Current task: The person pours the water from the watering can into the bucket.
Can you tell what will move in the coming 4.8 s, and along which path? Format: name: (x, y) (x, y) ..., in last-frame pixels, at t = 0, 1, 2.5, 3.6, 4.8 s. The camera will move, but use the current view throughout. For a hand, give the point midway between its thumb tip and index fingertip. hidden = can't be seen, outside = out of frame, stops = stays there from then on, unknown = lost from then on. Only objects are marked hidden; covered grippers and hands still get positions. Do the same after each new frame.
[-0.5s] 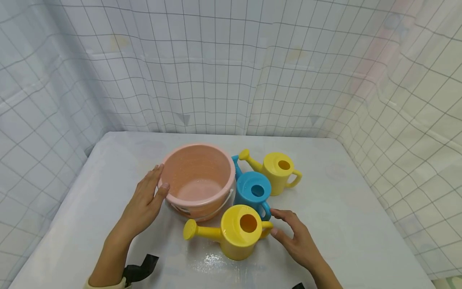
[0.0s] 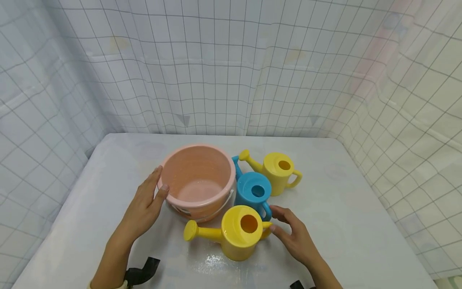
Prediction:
yellow plastic watering can: (239, 235) (240, 235) (242, 237) (246, 238) (283, 189)
right hand: (261, 215) (259, 224) (255, 228) (261, 230) (306, 184)

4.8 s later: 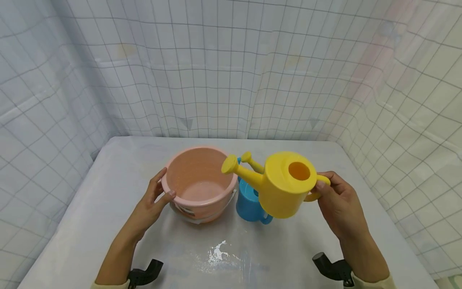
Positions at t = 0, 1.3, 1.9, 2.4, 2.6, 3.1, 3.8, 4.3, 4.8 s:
yellow plastic watering can: (284, 186) (267, 157) (260, 153) (256, 150) (255, 150) (255, 147) (256, 146) stops
right hand: (306, 182) (285, 146) (273, 138) (267, 134) (264, 132) (261, 128) (259, 125) stops

